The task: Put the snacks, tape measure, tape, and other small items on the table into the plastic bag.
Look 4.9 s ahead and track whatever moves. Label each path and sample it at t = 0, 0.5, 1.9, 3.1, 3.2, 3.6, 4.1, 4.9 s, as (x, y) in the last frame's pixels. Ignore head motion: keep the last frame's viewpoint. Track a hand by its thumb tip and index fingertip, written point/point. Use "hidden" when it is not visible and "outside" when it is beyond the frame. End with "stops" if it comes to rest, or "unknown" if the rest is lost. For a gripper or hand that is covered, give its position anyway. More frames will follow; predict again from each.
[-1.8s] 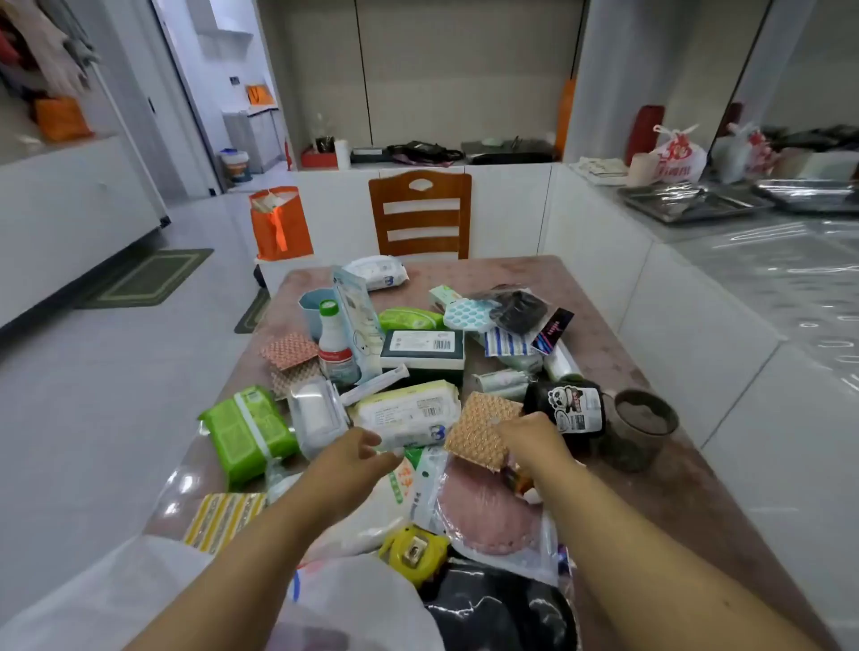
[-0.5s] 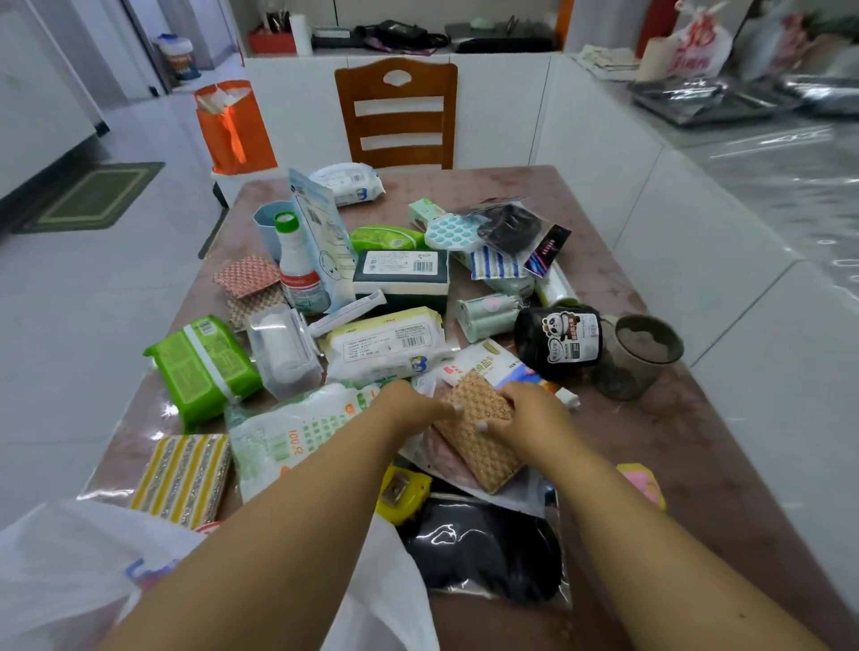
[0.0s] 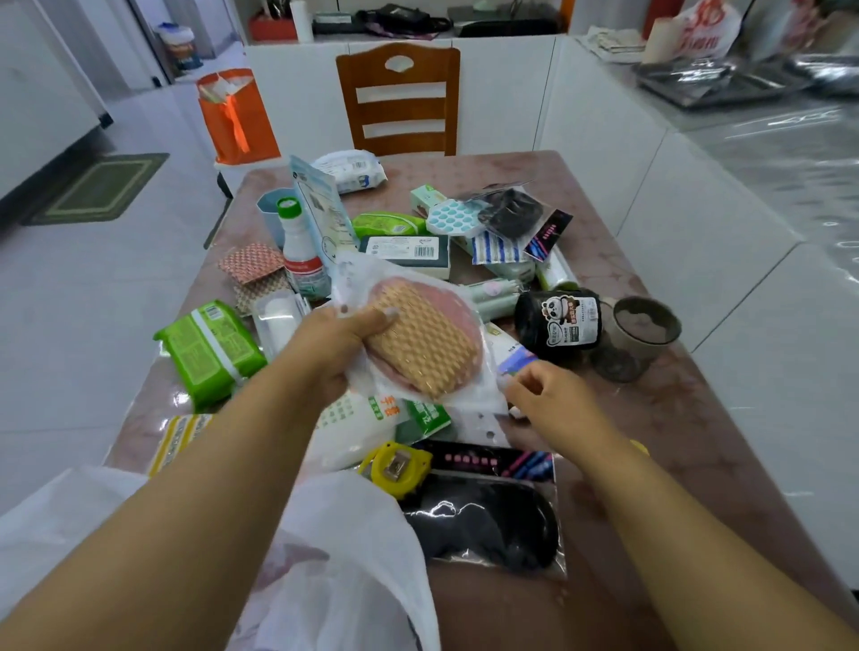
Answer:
white Dove plastic bag: (268, 570) (268, 570) outside (252, 622) (258, 625) (266, 619) (261, 610) (303, 604)
tan woven sponge: (421, 338) (380, 360) (53, 567) outside stops
pink round mat in clear packet: (419, 336) (382, 356) (44, 508) outside outside hidden hidden hidden
black eye mask packet: (479, 513) (483, 523) (277, 448) (323, 588) stops
yellow tape measure: (397, 468) (397, 468) (397, 468) (408, 439) (408, 442) (364, 388) (261, 547) (261, 547)
yellow striped sponge: (181, 440) (181, 440) (181, 440) (181, 440) (181, 440) (181, 440) (181, 440) (129, 581)
left hand: (398, 318)/(388, 317) (354, 347)/(343, 341) (124, 510)/(92, 521) (169, 478)/(118, 495) (167, 476)/(121, 496) (138, 457)/(125, 492) (118, 462)/(63, 512) (77, 441)/(105, 479)
right hand: (496, 380)/(511, 398) (469, 519)/(491, 476) (184, 532)/(214, 487) (386, 488)/(433, 396) (375, 489)/(433, 410) (298, 387)/(340, 382) (224, 415)/(232, 422) (187, 510)/(213, 500)

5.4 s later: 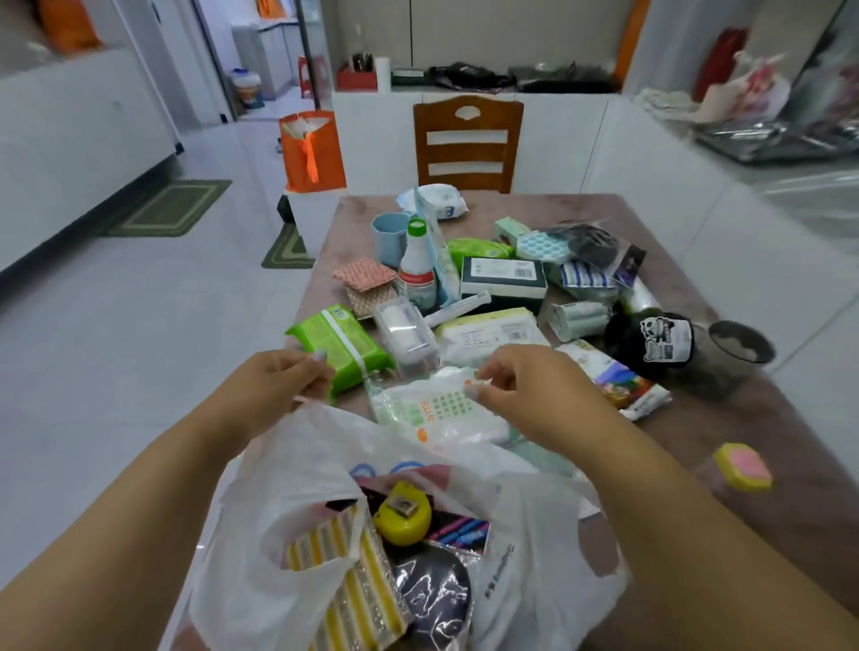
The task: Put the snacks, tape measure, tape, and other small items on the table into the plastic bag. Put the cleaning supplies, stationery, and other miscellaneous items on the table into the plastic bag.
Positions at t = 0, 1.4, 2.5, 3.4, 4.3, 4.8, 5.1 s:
white Dove plastic bag: (396, 537) (449, 540) (449, 540) (383, 564) (360, 573) (354, 462) (354, 462)
pale green container: (578, 319) (525, 323) (445, 413) (410, 540) (301, 520) hidden hidden
small clear jar with yellow and pink lid: (735, 470) hidden (475, 358) (420, 493) (311, 461) (311, 461) hidden
left hand: (325, 350)/(336, 379) (515, 281)/(541, 320) (442, 349)/(477, 353) (268, 425)/(288, 445) (200, 356)/(260, 418) (317, 219)/(321, 249) (353, 259)/(343, 270)
right hand: (463, 388)/(475, 380) (526, 331)/(528, 289) (485, 336)/(466, 355) (409, 497)/(397, 474) (319, 463)/(336, 483) (391, 258)/(398, 285) (383, 234)/(372, 273)

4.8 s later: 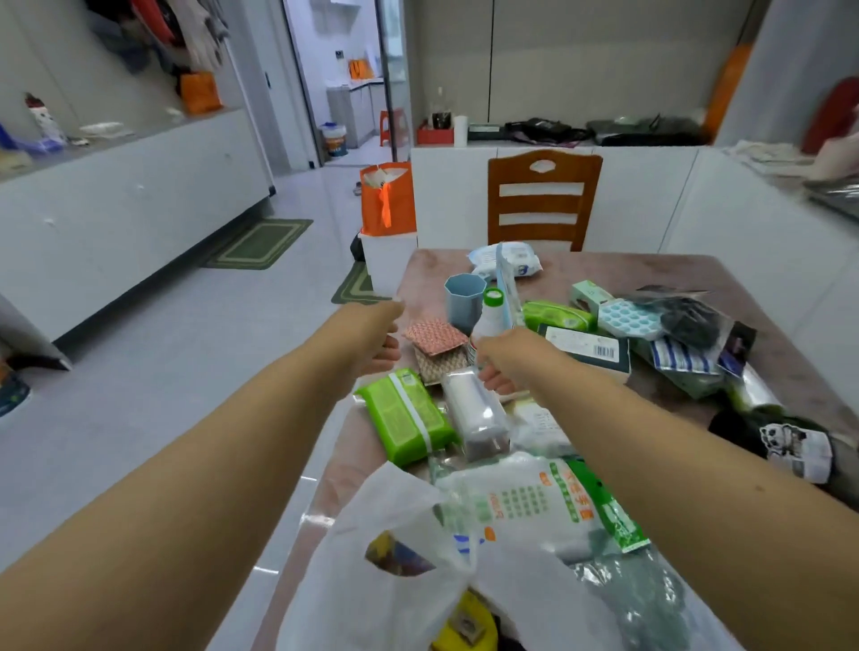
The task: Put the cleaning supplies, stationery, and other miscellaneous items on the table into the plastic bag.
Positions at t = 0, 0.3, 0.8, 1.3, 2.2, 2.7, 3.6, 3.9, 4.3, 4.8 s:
red and brown woven sponges: (438, 348) (438, 348) (442, 333) (412, 300) (589, 339) (582, 351) (593, 397) (592, 394) (603, 386) hidden
light blue cartoon packet: (507, 289) (507, 289) (507, 289) (531, 302) (638, 369) (616, 384) (625, 401) (623, 403) (623, 416) (635, 422)
black eye mask packet: (682, 317) (682, 317) (682, 317) (682, 317) (682, 317) (663, 296) (580, 352) (577, 351) (565, 348) (555, 303)
black eye mask packet: (732, 345) (732, 345) (732, 345) (732, 345) (732, 345) (732, 345) (732, 345) (735, 329) (603, 311) (609, 345)
left hand: (401, 302)/(401, 332) (426, 326)/(415, 334) (459, 326)/(440, 341) (423, 287)/(417, 300) (606, 323)/(588, 338) (593, 339)/(585, 349) (590, 349)/(592, 355) (589, 342)/(582, 349) (574, 320)/(594, 342) (593, 345)/(593, 349)
right hand: (469, 338)/(474, 364) (460, 306)/(446, 346) (538, 301)/(527, 326) (539, 257)/(536, 261) (648, 264)/(623, 291) (661, 305)/(661, 288) (659, 301)/(675, 300) (705, 330)/(709, 339) (623, 312)/(630, 323) (658, 299)/(653, 336)

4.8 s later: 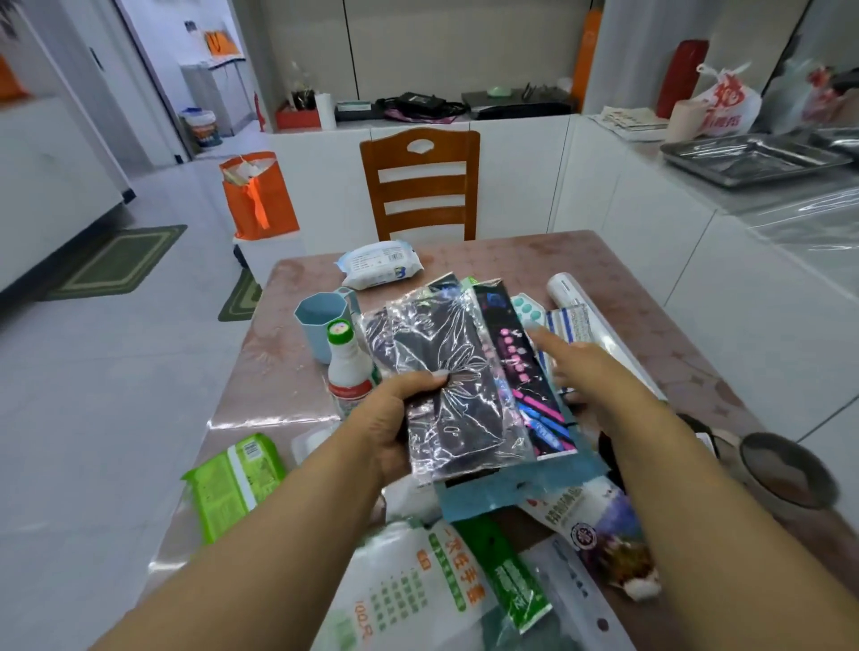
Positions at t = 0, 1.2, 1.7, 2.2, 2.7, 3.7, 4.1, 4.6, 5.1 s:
light blue cartoon packet: (517, 477) outside outside outside outside outside stops
black eye mask packet: (409, 336) (471, 511) outside outside outside hidden hidden hidden hidden
black eye mask packet: (476, 383) (506, 563) outside outside outside outside stops
green and white disposable gloves pack: (423, 584) (423, 584) (423, 584) (423, 584) (423, 584) (412, 549) (405, 507) (286, 479) (295, 459)
green flower mat in white packet: (564, 604) (564, 604) (564, 604) (564, 604) (564, 604) (564, 604) (564, 604) (531, 631) (492, 408)
left hand: (454, 392)/(455, 396) outside outside outside outside (371, 542)/(339, 579) (385, 588)/(386, 521) (250, 490)/(260, 488) (213, 449)/(255, 451)
right hand: (522, 322)/(525, 363) (462, 576)/(467, 595) outside outside outside (466, 586)/(484, 556) (463, 431)/(460, 409) (508, 627)/(496, 621) (528, 412)/(541, 423)

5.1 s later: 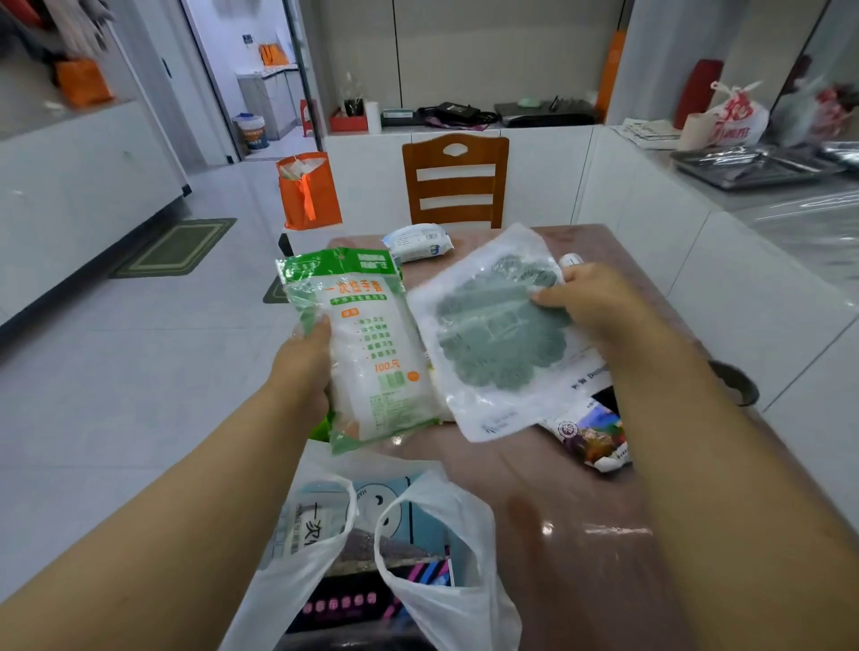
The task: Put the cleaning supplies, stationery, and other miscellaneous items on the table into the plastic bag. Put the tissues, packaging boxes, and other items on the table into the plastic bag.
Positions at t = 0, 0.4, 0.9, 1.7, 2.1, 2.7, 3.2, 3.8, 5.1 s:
white Dove plastic bag: (383, 557) (383, 557) (383, 557) (383, 557) (383, 557) outside outside outside (434, 496)
green and white disposable gloves pack: (365, 346) (453, 354) (462, 318) (477, 330) (447, 357) (449, 402) (241, 504) hidden hidden
green flower mat in white packet: (503, 332) (463, 350) (486, 337) (488, 339) (447, 346) (443, 385) (434, 549) (386, 522) (386, 522)
blue striped sponge: (566, 308) (566, 308) (559, 311) (524, 341) (478, 351) (478, 394) (431, 550) (352, 545) (352, 545)
teal and white ice cube tray: (525, 287) (525, 287) (525, 287) (509, 288) (483, 296) (485, 340) (316, 536) hidden hidden
left hand: (328, 312)/(347, 325) (449, 338)/(460, 341) (468, 334)/(472, 329) (454, 298)/(476, 306) (394, 271)/(421, 295) (335, 425)/(353, 509) (85, 339)/(199, 389) (75, 301)/(214, 358) (425, 285)/(412, 319)
right hand: (523, 294)/(530, 298) (476, 326)/(493, 323) (561, 275)/(579, 291) (523, 288)/(519, 290) (485, 312)/(475, 296) (484, 351)/(485, 327) (340, 536)/(309, 521) (404, 388)/(458, 432) (472, 370)/(489, 369)

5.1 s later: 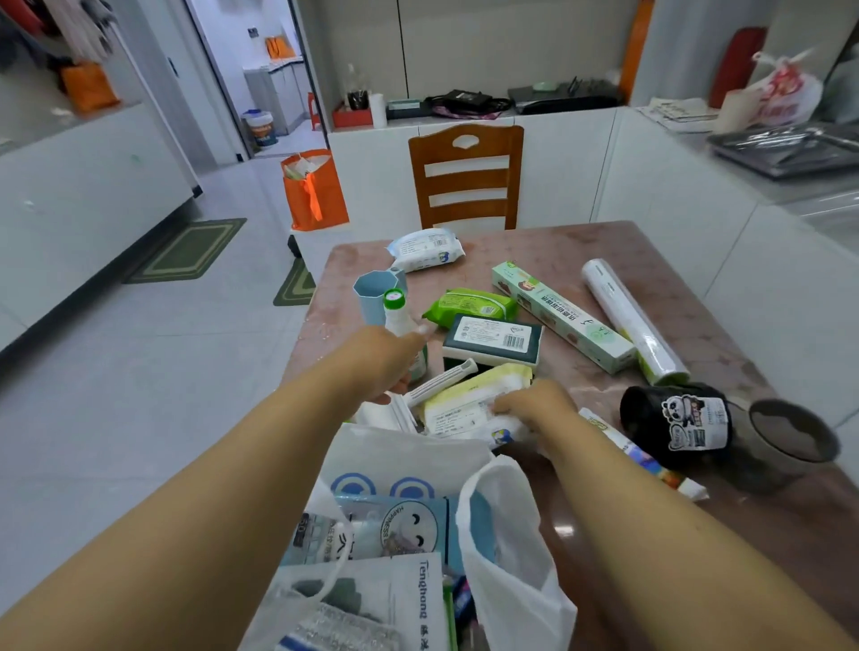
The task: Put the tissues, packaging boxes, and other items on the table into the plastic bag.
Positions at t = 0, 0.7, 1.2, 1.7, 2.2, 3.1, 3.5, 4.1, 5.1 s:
white Dove plastic bag: (429, 544) (429, 544) (429, 544) (429, 544) (429, 544) (382, 642) outside outside outside
yellow and white wipes pack: (476, 405) (490, 388) (463, 382) (448, 380) (413, 376) (430, 419) (257, 631) (263, 594) (263, 594)
colorful salt packet: (644, 456) (644, 456) (610, 459) (599, 474) (563, 347) (474, 408) outside (412, 647) outside
left hand: (427, 324)/(414, 360) (502, 392)/(507, 383) (469, 356)/(477, 363) (447, 347)/(456, 359) (390, 324)/(395, 338) (336, 512)/(334, 619) (43, 433)/(192, 486) (7, 449)/(166, 471) (131, 408)/(223, 451)
right hand: (487, 408)/(506, 404) (583, 325)/(569, 350) (576, 466)/(622, 437) (583, 483)/(609, 440) (562, 317)/(575, 333) (447, 371)/(419, 361) (271, 590)/(266, 623) (423, 591)/(450, 588) (490, 467)/(489, 466)

